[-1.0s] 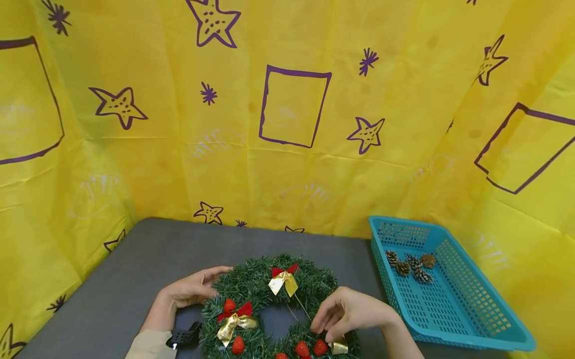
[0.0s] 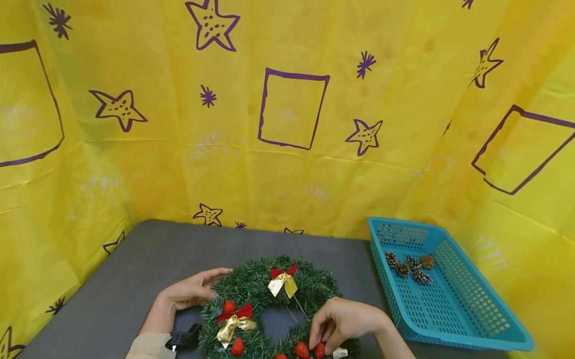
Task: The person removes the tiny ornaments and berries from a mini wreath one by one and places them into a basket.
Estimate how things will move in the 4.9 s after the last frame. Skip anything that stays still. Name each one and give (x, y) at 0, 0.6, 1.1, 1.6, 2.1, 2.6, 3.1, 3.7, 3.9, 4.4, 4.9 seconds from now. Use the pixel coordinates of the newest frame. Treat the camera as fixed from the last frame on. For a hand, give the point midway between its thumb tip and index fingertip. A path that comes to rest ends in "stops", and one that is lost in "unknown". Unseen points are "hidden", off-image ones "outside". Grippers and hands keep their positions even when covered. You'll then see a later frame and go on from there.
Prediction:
small red strawberry ornament: (320, 350) (323, 343) (331, 325) (342, 302) (351, 289) (367, 271) (383, 260) (406, 257) (414, 255) (431, 258) (446, 262)
right hand: (315, 353) (320, 343) (331, 326) (344, 303) (353, 290) (369, 271) (385, 260) (410, 255) (418, 255) (437, 258) (453, 261)

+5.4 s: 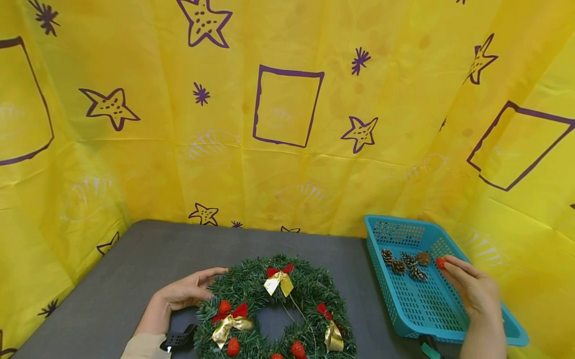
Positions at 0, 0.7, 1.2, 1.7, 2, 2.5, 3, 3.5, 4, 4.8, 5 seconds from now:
small red strawberry ornament: (440, 263) (412, 282) stops
right hand: (446, 262) (447, 264) (447, 264) (442, 257) (434, 250) (421, 246) (397, 250) (366, 260) (337, 277) (313, 301) (307, 307)

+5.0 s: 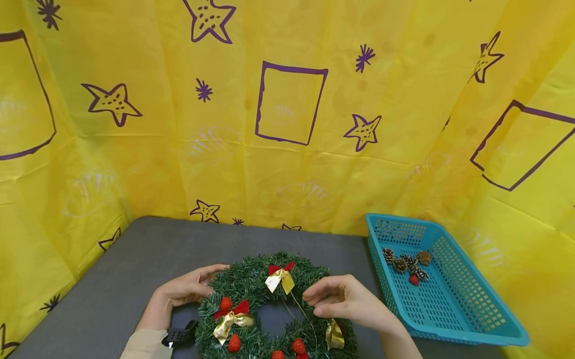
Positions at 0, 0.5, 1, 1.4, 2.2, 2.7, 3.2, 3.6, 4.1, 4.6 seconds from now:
small red strawberry ornament: (298, 346) (298, 346) (298, 346) (297, 346) (297, 345) (299, 340) (307, 326) (329, 298) (362, 274) (387, 261)
right hand: (308, 305) (295, 327) (290, 344) (291, 351) (291, 350) (294, 346) (303, 329) (328, 300) (361, 276) (389, 263)

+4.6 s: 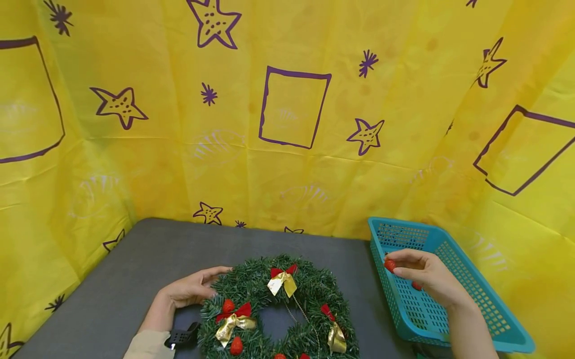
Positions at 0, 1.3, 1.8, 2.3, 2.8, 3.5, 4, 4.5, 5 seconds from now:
small red strawberry ornament: (390, 264) (416, 270) hidden hidden hidden hidden hidden hidden hidden
right hand: (391, 266) (417, 270) (418, 270) (417, 270) (414, 269) (395, 268) (379, 270) (360, 281) (334, 296)

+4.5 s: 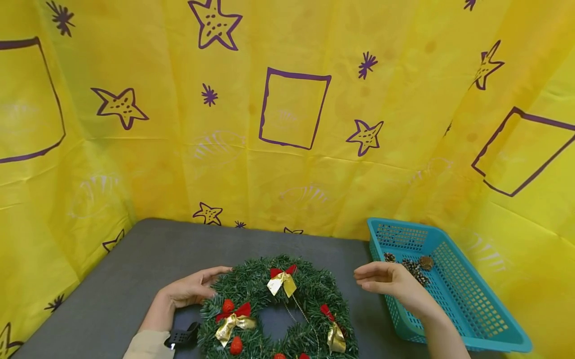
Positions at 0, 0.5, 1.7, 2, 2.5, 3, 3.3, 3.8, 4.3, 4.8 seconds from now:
small red strawberry ornament: (279, 356) (279, 356) (279, 356) (279, 356) (279, 358) (279, 356) (280, 354) (288, 343) (299, 326) (319, 300)
right hand: (359, 281) (333, 296) (278, 347) (274, 356) outside outside outside (282, 348) (293, 330) (314, 304)

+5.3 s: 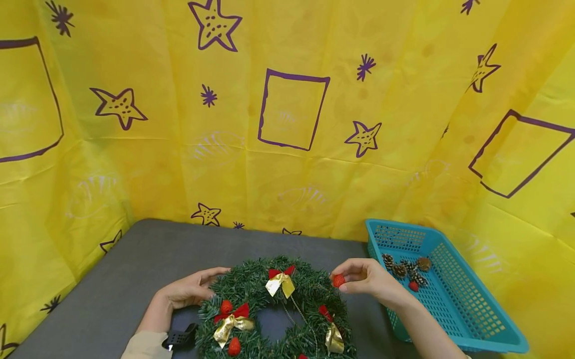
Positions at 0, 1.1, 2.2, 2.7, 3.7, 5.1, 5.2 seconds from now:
small red strawberry ornament: (338, 280) (392, 254) (414, 261) (401, 270) hidden hidden hidden
right hand: (335, 284) (390, 255) (413, 262) (415, 262) (415, 262) (392, 256) (387, 255)

